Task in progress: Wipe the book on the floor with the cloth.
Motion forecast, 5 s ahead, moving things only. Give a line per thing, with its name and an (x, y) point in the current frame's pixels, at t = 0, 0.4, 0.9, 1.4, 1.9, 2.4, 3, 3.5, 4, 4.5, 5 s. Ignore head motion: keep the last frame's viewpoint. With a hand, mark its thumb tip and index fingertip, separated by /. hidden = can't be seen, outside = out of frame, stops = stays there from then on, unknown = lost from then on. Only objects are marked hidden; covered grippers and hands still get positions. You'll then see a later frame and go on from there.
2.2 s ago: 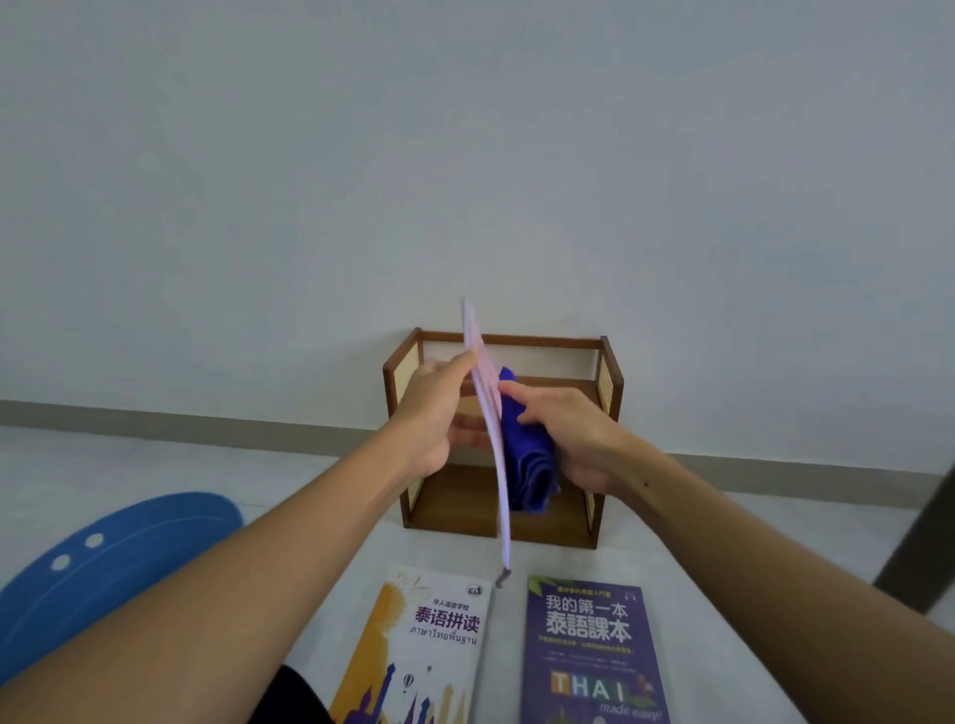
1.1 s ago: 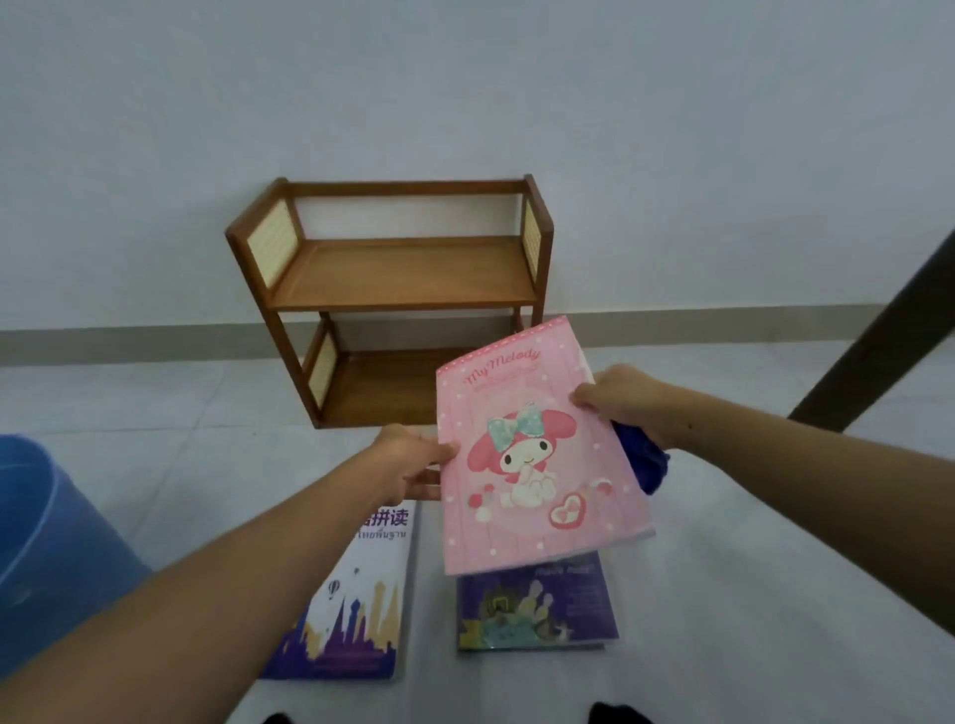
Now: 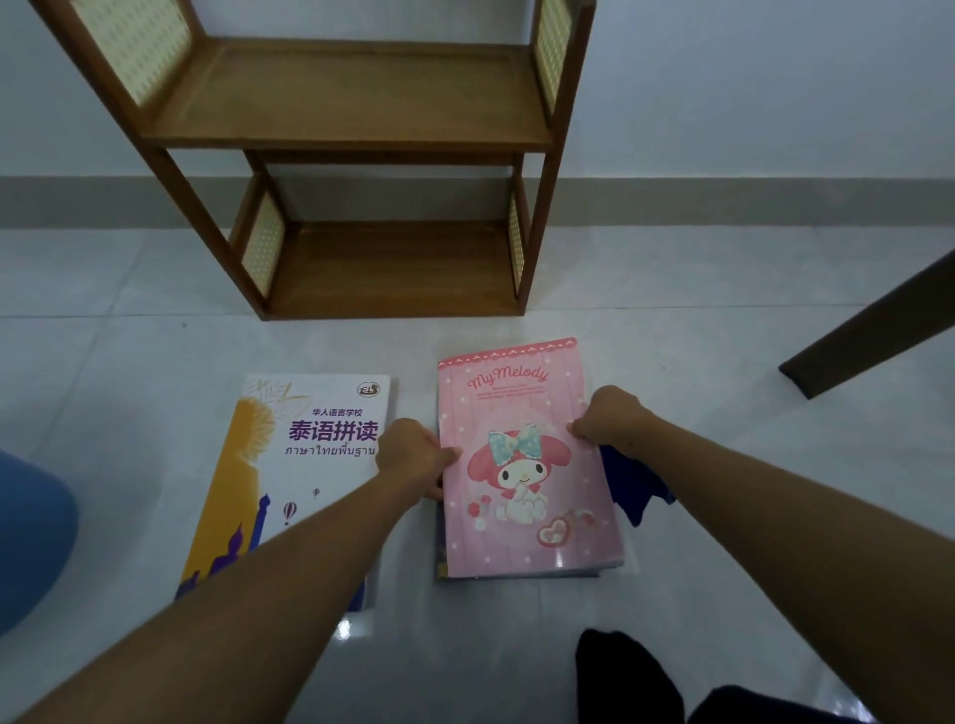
blue cloth: (633, 482) (653, 449) (404, 420) (286, 478) (303, 416) (290, 409) (343, 415) (331, 489) (317, 496) (265, 512) (248, 470)
white, orange and purple book: (295, 481) (295, 481) (295, 481) (295, 481) (297, 502) (297, 501) stops
left hand: (460, 448)/(443, 455) (456, 445)/(430, 441) (299, 355)/(303, 364) (199, 497)/(197, 452) (220, 540)/(213, 472) (225, 550)/(208, 462) (230, 547)/(210, 463) (228, 548)/(211, 465) (217, 563)/(212, 467) (202, 599)/(207, 479) (204, 599)/(206, 478)
right hand: (573, 427)/(591, 423) (620, 413)/(629, 400) (376, 395)/(368, 364) (283, 481)/(274, 442) (275, 432)/(270, 387) (289, 437)/(251, 383) (316, 458)/(305, 390) (316, 560)/(281, 485) (311, 537)/(276, 485) (281, 573)/(225, 544) (266, 487)/(227, 476)

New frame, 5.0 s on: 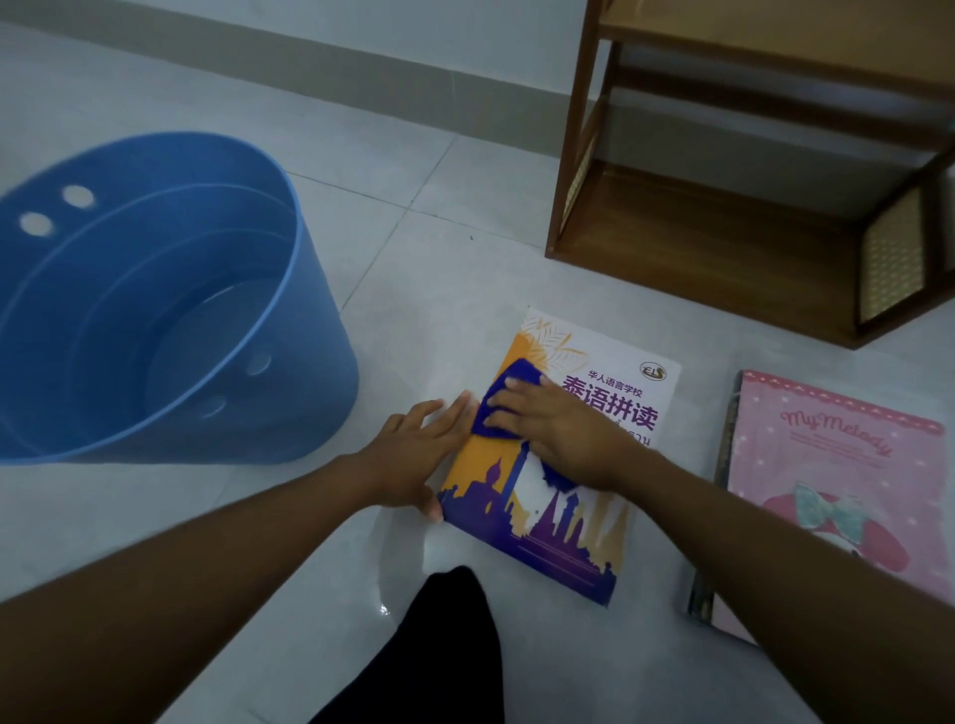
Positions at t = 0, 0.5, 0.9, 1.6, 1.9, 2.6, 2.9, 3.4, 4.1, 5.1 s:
blue cloth: (515, 406) (600, 383) (614, 403) (638, 399) (656, 410) hidden hidden hidden hidden hidden
white, orange and purple book: (560, 452) (558, 455) (560, 453) (562, 449) (584, 460) hidden hidden hidden hidden hidden
left hand: (448, 510)/(477, 398) (457, 513)/(489, 404) (475, 516)/(489, 403) (519, 419)/(497, 398) (552, 426)/(531, 400) unknown
right hand: (528, 430)/(495, 404) (590, 388)/(583, 335) (589, 453)/(593, 369) (598, 428)/(617, 357) (665, 388)/(657, 346) unknown

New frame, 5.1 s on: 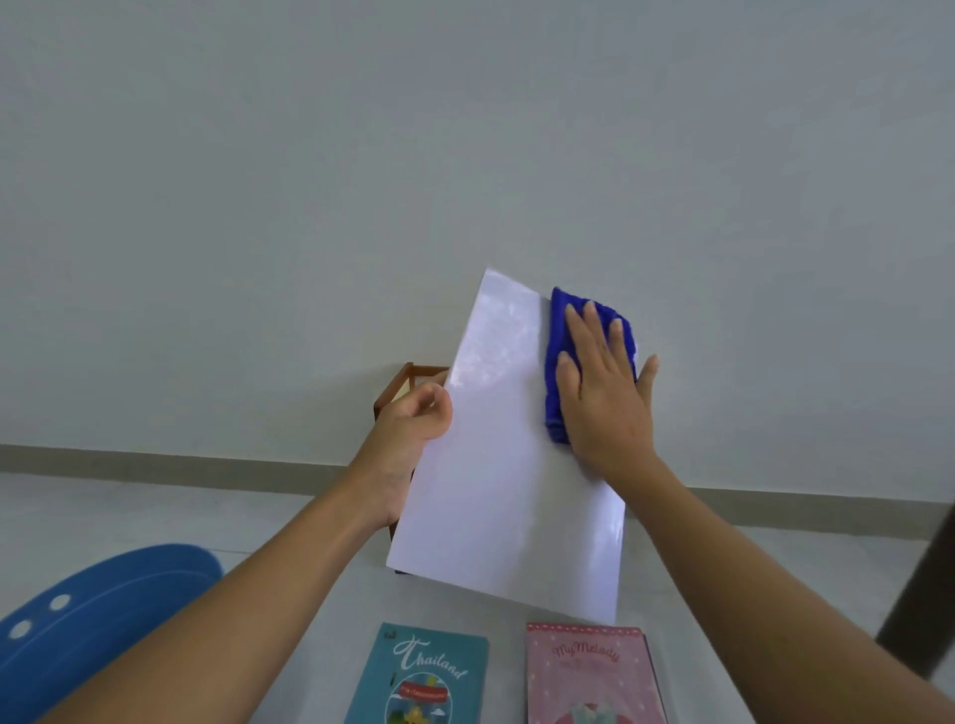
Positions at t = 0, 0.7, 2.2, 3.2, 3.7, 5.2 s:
blue cloth: (582, 358) (562, 381) (506, 474) (540, 376) (582, 472) (671, 606)
white, orange and purple book: (515, 448) (498, 439) (449, 404) (500, 484) (493, 482) (576, 633)
left hand: (458, 399)/(447, 420) (434, 393)/(452, 390) (398, 381)/(397, 365) (472, 413)/(486, 377) (472, 425)/(491, 395) (513, 599)/(511, 615)
right hand: (573, 357)/(578, 307) (545, 395)/(538, 345) (492, 483)/(485, 427) (533, 370)/(537, 318) (608, 446)/(621, 408) (626, 561)/(616, 555)

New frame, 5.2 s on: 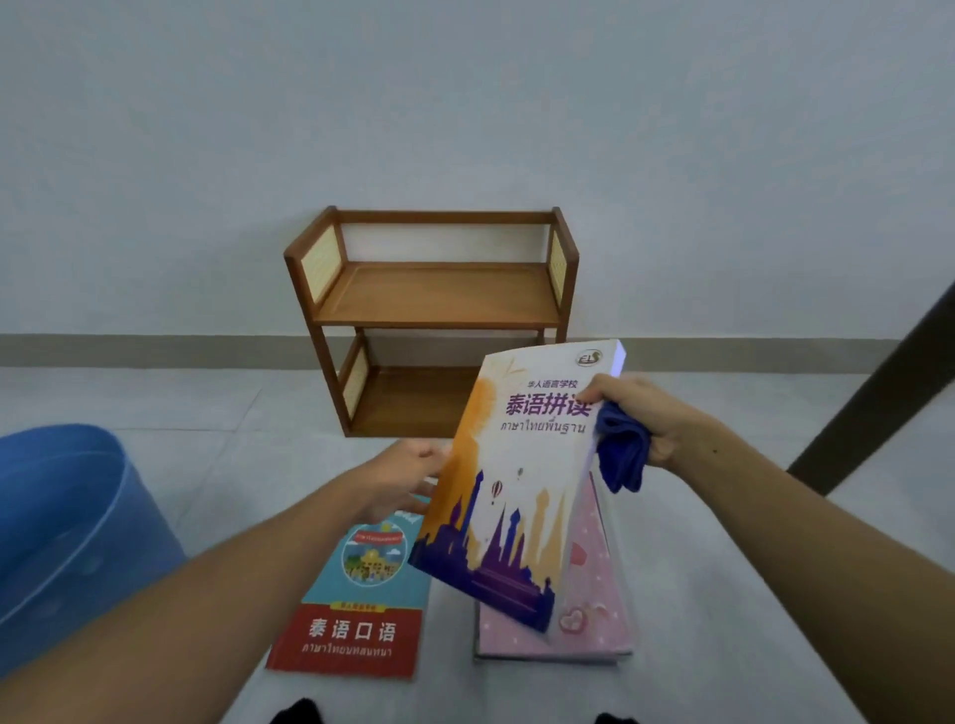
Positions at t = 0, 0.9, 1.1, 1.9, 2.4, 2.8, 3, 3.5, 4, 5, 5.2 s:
blue cloth: (621, 445) (612, 513) (610, 517) (484, 481) (384, 557) (389, 535) (374, 526) (364, 517) (356, 517) (385, 577) (358, 618)
white, orange and purple book: (522, 478) (549, 547) (548, 549) (538, 540) stops
teal and red Thailand book: (363, 590) (363, 590) (363, 590) (363, 590) (359, 572) stops
left hand: (457, 451)/(457, 466) (489, 543)/(478, 551) (488, 548)/(475, 553) (416, 503)/(416, 497) (305, 596)/(309, 556) (307, 643)/(312, 556) (310, 638)/(311, 557) (313, 636)/(310, 555) (314, 637)/(308, 557) (312, 641)/(309, 560) (305, 648)/(308, 559)
right hand: (577, 405)/(567, 400) (574, 478)/(581, 481) (572, 480)/(578, 483) (483, 453)/(483, 430) (363, 558)/(378, 512) (362, 546)/(373, 507) (347, 534)/(352, 499) (345, 531)/(332, 498) (339, 524)/(333, 490) (359, 599)/(356, 555) (351, 654)/(329, 624)

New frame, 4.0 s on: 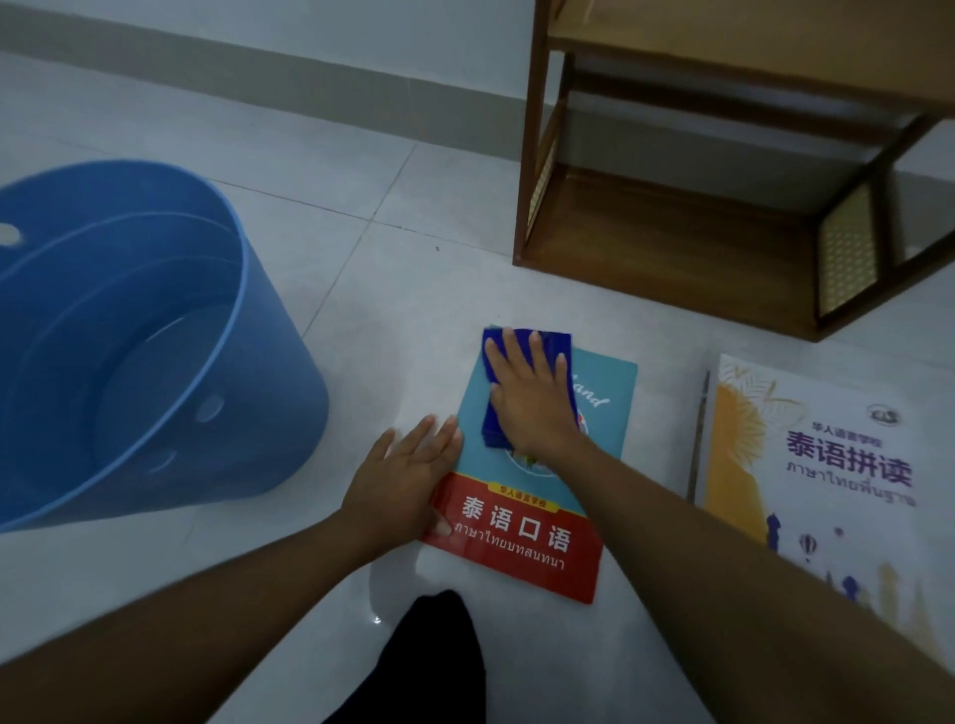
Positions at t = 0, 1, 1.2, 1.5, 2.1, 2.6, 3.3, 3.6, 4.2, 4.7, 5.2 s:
blue cloth: (522, 381) (557, 472) (518, 509) (513, 507) (485, 477) (506, 376) (560, 421) (608, 375) (581, 433) (649, 401) outside
teal and red Thailand book: (530, 463) (530, 453) (530, 453) (534, 451) (536, 454) (532, 456) (531, 454) (530, 454) (525, 452) (559, 404) outside
left hand: (465, 513)/(462, 418) (461, 517)/(462, 421) (453, 521)/(462, 420) (441, 517)/(452, 412) (440, 518)/(447, 419) (440, 519)/(467, 433) (441, 504)/(463, 423) (463, 511)/(460, 418) (501, 470)/(460, 452) (552, 407)/(537, 377) outside
right hand: (499, 383)/(496, 336) (522, 488)/(522, 432) (508, 550)/(481, 502) (490, 557)/(460, 503) (488, 501)/(448, 472) (491, 382)/(477, 336) (547, 442)/(533, 379) (575, 418)/(590, 341) (550, 467)/(569, 385) (672, 339)/(640, 336) unknown

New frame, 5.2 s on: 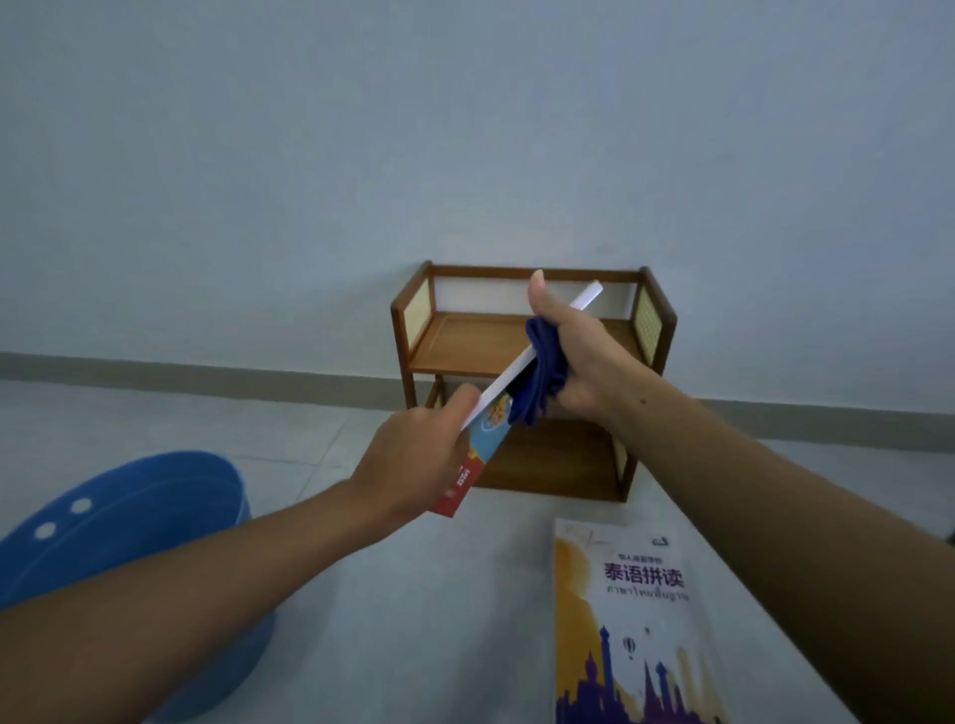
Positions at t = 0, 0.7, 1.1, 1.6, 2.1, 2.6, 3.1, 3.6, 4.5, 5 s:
blue cloth: (536, 370) (744, 337) (744, 349) (722, 273) (610, 236) (607, 250) (652, 245) (543, 269) (574, 308) (494, 364)
teal and red Thailand book: (500, 400) (614, 378) (601, 382) (582, 357) (585, 370) (581, 356) (560, 336) (553, 320) (529, 289) (475, 286)
left hand: (494, 435)/(482, 392) (503, 299)/(479, 309) (477, 272)/(528, 334) (513, 291)/(522, 256) (515, 256)/(543, 270) (504, 258)/(530, 279) (498, 235)/(495, 278) (461, 243)/(487, 254) (434, 230)/(465, 229) (382, 247)/(405, 257)
right hand: (525, 278)/(518, 328) (710, 253)/(701, 260) (707, 261)/(701, 268) (728, 230)/(751, 189) (552, 202)/(540, 146) (559, 245)/(560, 167) (643, 244)/(643, 172) (550, 279)/(494, 212) (548, 311)/(532, 242) (517, 419)/(456, 367)

